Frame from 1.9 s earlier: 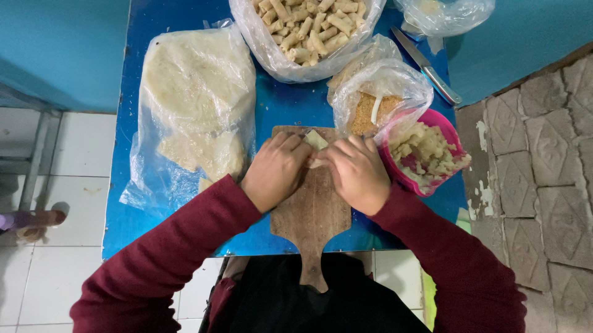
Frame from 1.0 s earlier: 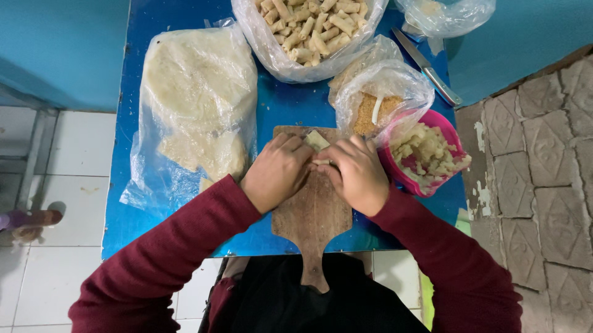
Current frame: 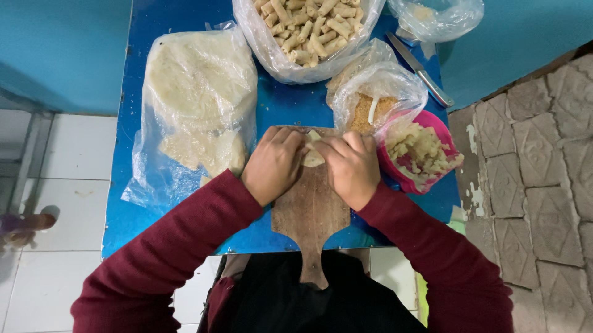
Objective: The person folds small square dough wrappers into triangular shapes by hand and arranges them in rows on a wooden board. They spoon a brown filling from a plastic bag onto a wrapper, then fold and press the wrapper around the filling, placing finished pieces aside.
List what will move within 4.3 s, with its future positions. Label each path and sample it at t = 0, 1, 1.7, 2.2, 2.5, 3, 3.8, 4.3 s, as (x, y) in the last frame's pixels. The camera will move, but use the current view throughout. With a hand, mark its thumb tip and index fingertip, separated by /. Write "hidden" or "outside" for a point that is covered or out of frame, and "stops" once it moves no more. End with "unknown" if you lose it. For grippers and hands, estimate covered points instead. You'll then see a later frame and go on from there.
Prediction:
dough wrapper for a small roll: (313, 151) (314, 152) (319, 153) (325, 155) (320, 171) (313, 174) (301, 172) (309, 173)
small white plastic spoon: (373, 108) (373, 108) (391, 104) (403, 101) (408, 105) (395, 110) (315, 184) (366, 117)
left hand: (304, 149)/(303, 141) (300, 153)/(295, 143) (305, 150)/(302, 131) (315, 148)/(319, 131) (314, 161)/(315, 143) (303, 172)/(306, 151) (284, 173)/(287, 147) (301, 172)/(300, 150)
right hand: (327, 157)/(314, 143) (403, 132)/(402, 129) (378, 112)/(372, 108) (396, 95)/(407, 96) (409, 98)/(407, 99) (419, 107)/(416, 107) (337, 209)/(333, 201) (338, 163)/(342, 158)

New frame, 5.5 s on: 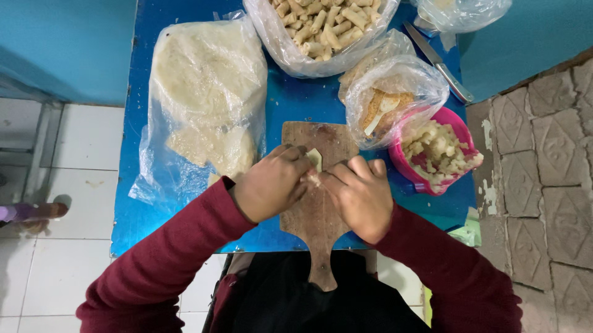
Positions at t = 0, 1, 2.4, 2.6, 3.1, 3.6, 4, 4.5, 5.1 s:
dough wrapper for a small roll: (313, 166) (315, 163) (311, 168) (312, 163) (313, 155) (319, 152) (328, 159) hidden hidden
left hand: (306, 185)/(310, 168) (306, 171)/(304, 163) (304, 170)/(304, 166) (302, 166)/(304, 159) (301, 159)/(304, 153) (315, 157)/(314, 146) (329, 159)/(324, 146) unknown
right hand: (327, 188)/(320, 176) (321, 170)/(330, 171) (322, 171)/(319, 171) (324, 164)/(321, 163) (328, 163)/(316, 154) (335, 154)/(331, 148) (341, 166)/(341, 159) (339, 160)/(352, 126) (355, 202)/(360, 157)

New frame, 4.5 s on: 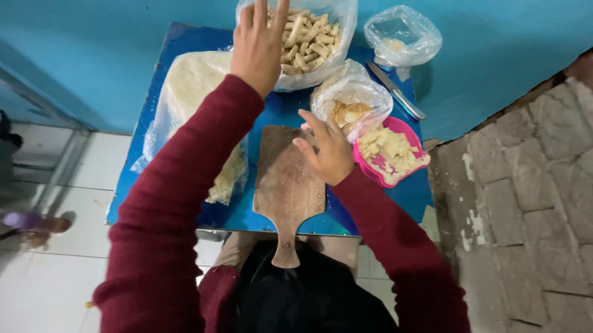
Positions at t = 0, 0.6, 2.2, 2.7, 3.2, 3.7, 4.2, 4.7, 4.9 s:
thin triangular dough wrapper: hidden hidden hidden hidden hidden (297, 136) (272, 147) hidden hidden
thin triangular dough wrapper: hidden (208, 183) (279, 183) (282, 182) (284, 165) (273, 143) (256, 135) (288, 157) (286, 156)
right hand: (297, 141)/(304, 111) (299, 159)/(301, 123) unknown

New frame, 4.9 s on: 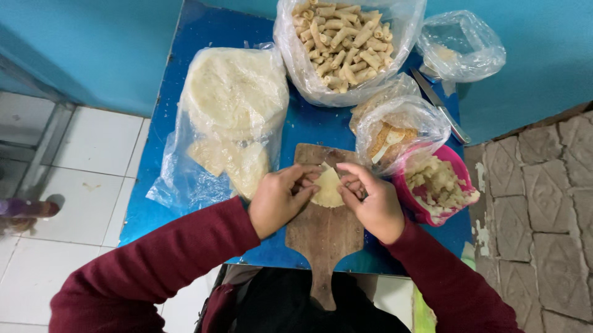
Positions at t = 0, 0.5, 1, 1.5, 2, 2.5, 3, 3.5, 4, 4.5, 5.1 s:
thin triangular dough wrapper: (327, 188) (324, 191) (324, 191) (324, 191) (324, 191) (324, 191) (324, 191) (323, 188) hidden hidden (327, 167)
stack of triangular dough wrappers: (208, 155) (208, 155) (208, 155) (214, 162) (221, 170) (215, 205) (317, 159) (314, 157) (330, 186) (334, 187) (340, 177)
left hand: (315, 190)/(319, 168) (235, 219)/(233, 203) (208, 202)/(204, 197) (218, 176)/(213, 150) (202, 186)/(197, 185) (201, 194)/(204, 199) (302, 150)/(312, 160) (300, 151)/(309, 155) (321, 171)/(327, 182) (328, 184)/(336, 183) (325, 186)/(343, 186)
right hand: (339, 191)/(341, 165) (337, 193)/(340, 165) (339, 187)/(340, 167) (337, 188)/(337, 170) (338, 189)/(338, 172) (341, 187)/(342, 171) (338, 201)/(342, 196) (332, 213)/(328, 206) (344, 192)/(352, 169) (344, 189)/(348, 165) (338, 195)/(350, 171)

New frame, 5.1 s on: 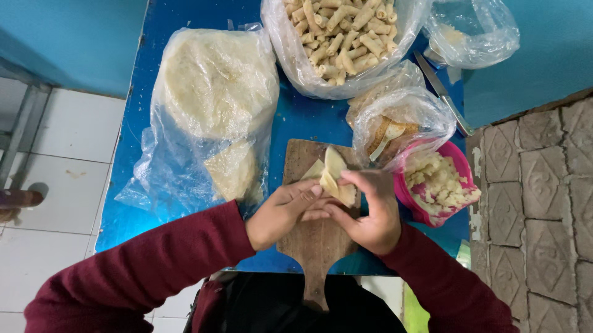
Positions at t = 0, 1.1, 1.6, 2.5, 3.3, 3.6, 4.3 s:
stack of triangular dough wrappers: (335, 179) (326, 191) (330, 197) (325, 191) (289, 168) (293, 170) (324, 183)
thin triangular dough wrapper: hidden hidden hidden (360, 193) (311, 217) (309, 212) (321, 212)
left hand: (319, 190)/(338, 188) (326, 202)/(327, 195) (324, 202)/(327, 195) (312, 191)/(316, 193) (275, 164)/(284, 162) (282, 166)/(291, 163) (316, 183)/(322, 177)
right hand: (333, 201)/(346, 177) (336, 201)/(342, 195) (344, 201)/(346, 192) (373, 181)/(368, 174) (322, 203)/(322, 197) (323, 198)/(325, 189) (326, 210)/(345, 184)

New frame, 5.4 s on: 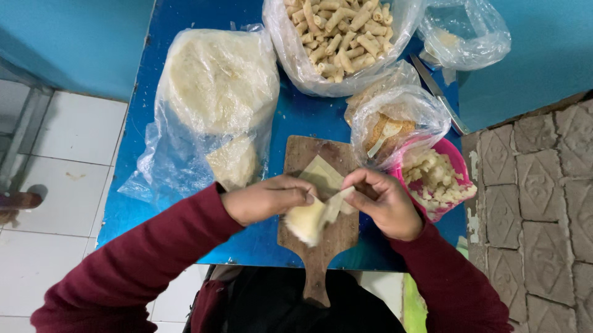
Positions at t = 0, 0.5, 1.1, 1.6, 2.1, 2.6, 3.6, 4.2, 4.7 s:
stack of triangular dough wrappers: (306, 220) (292, 220) (290, 194) (328, 190) (324, 189) (321, 188) (307, 167) (310, 170) (312, 171)
thin triangular dough wrapper: (337, 203) (320, 212) (313, 210) stops
thin triangular dough wrapper: hidden hidden hidden hidden hidden (340, 178) (311, 229) (314, 222) (311, 222)
left hand: (314, 199)/(315, 211) (300, 201)/(298, 213) (293, 175)/(288, 187) (316, 194)/(329, 189) (319, 195)/(317, 193) (312, 190)/(312, 187) (302, 165)/(303, 168) stops
right hand: (347, 196)/(347, 193) (323, 206)/(325, 201) (324, 200)/(338, 189) (328, 202)/(346, 188) (334, 194)/(338, 188) (342, 184)/(345, 181) (320, 221)/(322, 212) (326, 212)/(329, 205) (324, 215)/(327, 212)

